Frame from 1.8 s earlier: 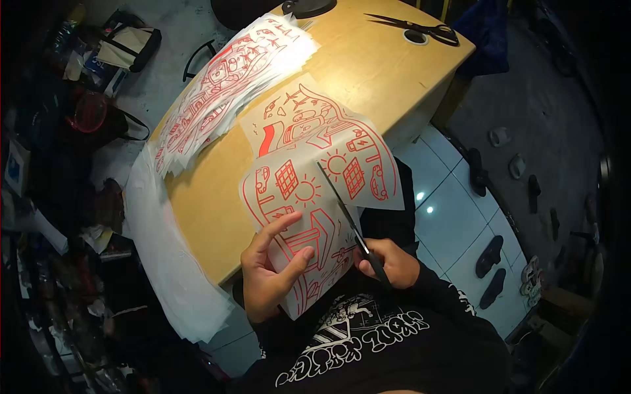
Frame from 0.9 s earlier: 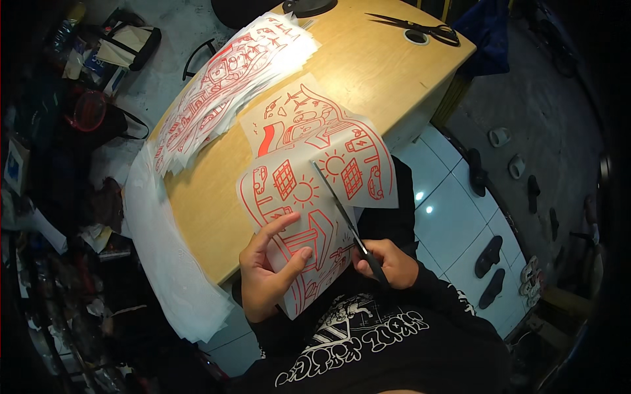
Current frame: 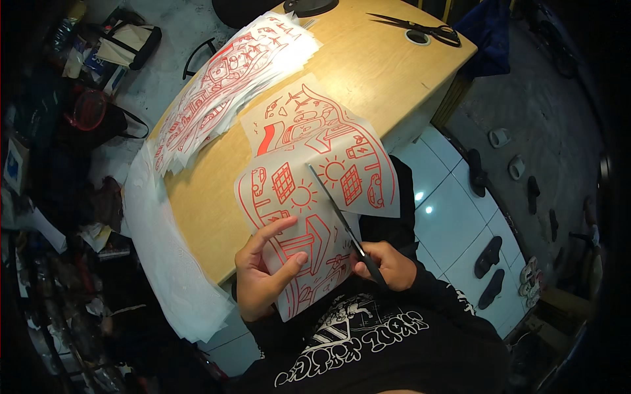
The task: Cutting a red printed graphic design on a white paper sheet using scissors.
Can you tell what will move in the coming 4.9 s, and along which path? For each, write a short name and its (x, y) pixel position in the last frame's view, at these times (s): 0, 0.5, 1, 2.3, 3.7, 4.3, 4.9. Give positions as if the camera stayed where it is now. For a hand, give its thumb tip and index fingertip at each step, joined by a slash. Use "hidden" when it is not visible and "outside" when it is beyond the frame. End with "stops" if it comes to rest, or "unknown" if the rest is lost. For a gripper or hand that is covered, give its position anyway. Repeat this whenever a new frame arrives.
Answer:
translucent sheet with red print: (302, 215) (301, 216) (300, 216) (301, 220) (298, 222) (297, 222) (297, 229)
left hand: (307, 257)/(294, 220) (306, 260)/(292, 222) (303, 263)/(290, 224) (301, 269)/(291, 231) (298, 273)/(289, 236) (299, 275)/(290, 237) (299, 282)/(289, 244)

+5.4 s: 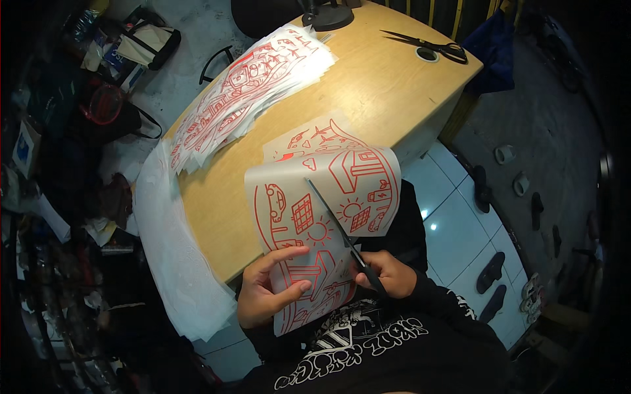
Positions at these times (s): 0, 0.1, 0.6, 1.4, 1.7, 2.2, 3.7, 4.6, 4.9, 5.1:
black-handled scissors: (351, 247) (350, 247) (349, 248) (351, 249) (350, 247) (348, 245) (338, 241) (335, 239) stops
translucent sheet with red print: (311, 233) (311, 233) (310, 237) (312, 239) (312, 237) (312, 240) (297, 244) (295, 243) (293, 242) (285, 244)
right hand: (354, 278)/(355, 281) (353, 278)/(356, 281) (352, 279)/(358, 281) (352, 278)/(358, 281) (351, 277)/(356, 281) (349, 275)/(358, 280) (346, 273)/(356, 274) (340, 268)/(351, 273) (338, 266)/(348, 272) (335, 265)/(345, 272)

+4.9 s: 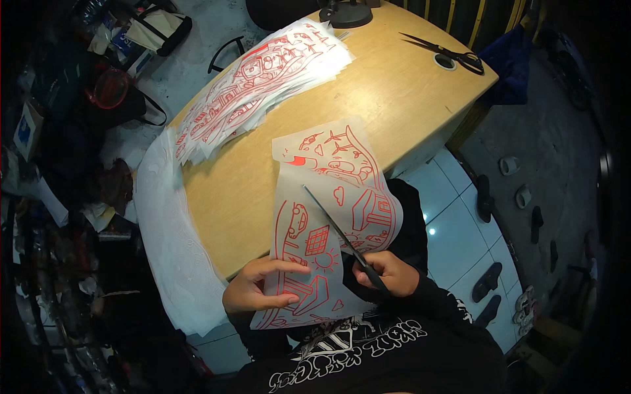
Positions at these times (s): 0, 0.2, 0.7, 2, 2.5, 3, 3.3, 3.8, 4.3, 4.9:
black-handled scissors: (352, 249) (350, 249) (323, 247) (307, 240) (309, 237) (307, 233) (301, 233) (296, 230) (330, 173) (342, 160)
translucent sheet with red print: (314, 252) (304, 254) (280, 257) (258, 270) (261, 269) (264, 266) (264, 268) (256, 270) (199, 215) (223, 88)
right hand: (355, 277)/(364, 282) (352, 276)/(360, 282) (329, 274)/(333, 281) (315, 259)/(327, 266) (315, 256)/(328, 262) (312, 250)/(326, 259) (306, 248)/(321, 258) (300, 239)/(318, 254) (330, 183)/(339, 204) (343, 168)/(347, 188)

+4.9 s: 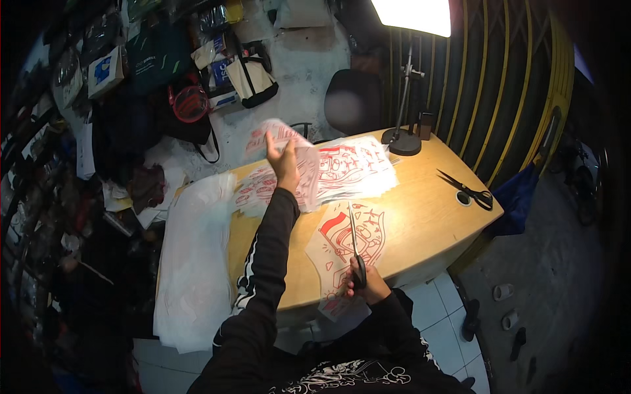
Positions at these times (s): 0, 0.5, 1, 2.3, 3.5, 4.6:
black-handled scissors: (356, 252) (357, 251) hidden (360, 253) (389, 322) (390, 333)
translucent sheet with red print: (294, 160) (310, 111) (321, 172) (313, 174) hidden hidden
translucent cut piece with red print: (346, 250) (346, 250) (346, 250) (349, 248) (319, 175) (318, 177)
left hand: (295, 140)/(274, 129) (302, 124)/(282, 110) (293, 174)/(275, 167) (339, 253)/(315, 242) (295, 171)/(296, 143) (341, 255)/(344, 226)

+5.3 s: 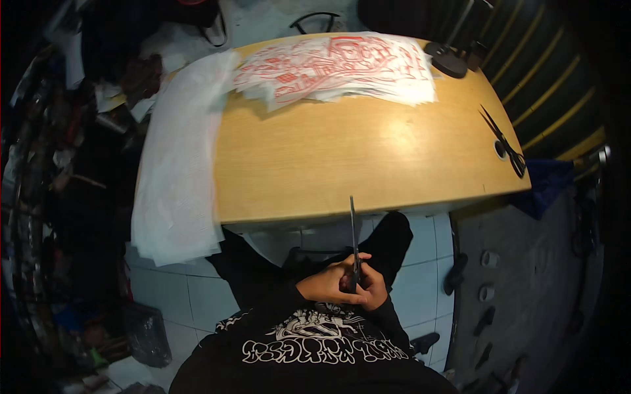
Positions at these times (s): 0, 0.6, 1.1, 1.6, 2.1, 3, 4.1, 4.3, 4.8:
black-handled scissors: (356, 256) (317, 220) (214, 204) (254, 241) (341, 229) (242, 192) (219, 123) (209, 118) (206, 127)
translucent sheet with faint print: (180, 150) (180, 150) (180, 150) (180, 150) (180, 150) (180, 150) (192, 159) stops
left hand: (361, 304)/(369, 261) (258, 217)/(239, 192) (229, 219)/(234, 207) (255, 249)/(257, 231) (303, 235)/(309, 222) (364, 275)/(370, 264) (374, 275)/(381, 260) (379, 274)/(385, 254) (377, 270)/(387, 253)
right hand: (348, 281)/(347, 271) (318, 255)/(321, 242) (232, 246)/(235, 227) (275, 305)/(278, 251) (311, 263)/(318, 248) (243, 221)/(262, 213) (221, 155)/(226, 147) (214, 147)/(223, 138) (221, 141)/(220, 125)

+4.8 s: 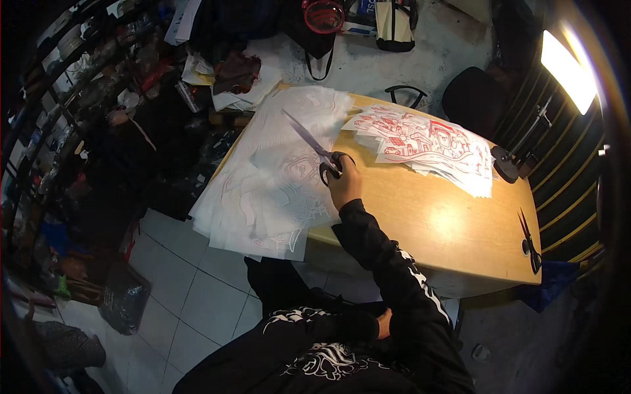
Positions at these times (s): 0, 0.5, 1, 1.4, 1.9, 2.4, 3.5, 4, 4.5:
black-handled scissors: (323, 154) (319, 163) (317, 167) (317, 167) (315, 168) (326, 155) (413, 174) (422, 235) (409, 237)
translucent sheet with faint print: (290, 171) (292, 171) (293, 171) (293, 171) (293, 171) (297, 170) (350, 182) (364, 212) (354, 213)
dark smartphone: hidden hidden hidden hidden hidden hidden hidden (410, 332) (359, 300)
left hand: (399, 329)/(412, 317) (399, 330)/(412, 319) (401, 333)/(414, 321) (404, 336)/(417, 325) (408, 342)/(420, 331) (417, 342)/(428, 330) (425, 359)/(421, 352) (403, 323)/(400, 316) (347, 295)/(348, 290)
right hand: (330, 171)/(337, 158) (332, 175)/(336, 164) (331, 177)/(334, 163) (331, 179)/(332, 164) (330, 178)/(331, 166) (337, 164)/(341, 155) (437, 168)/(436, 154) (434, 224)/(439, 216) (428, 224)/(429, 216)

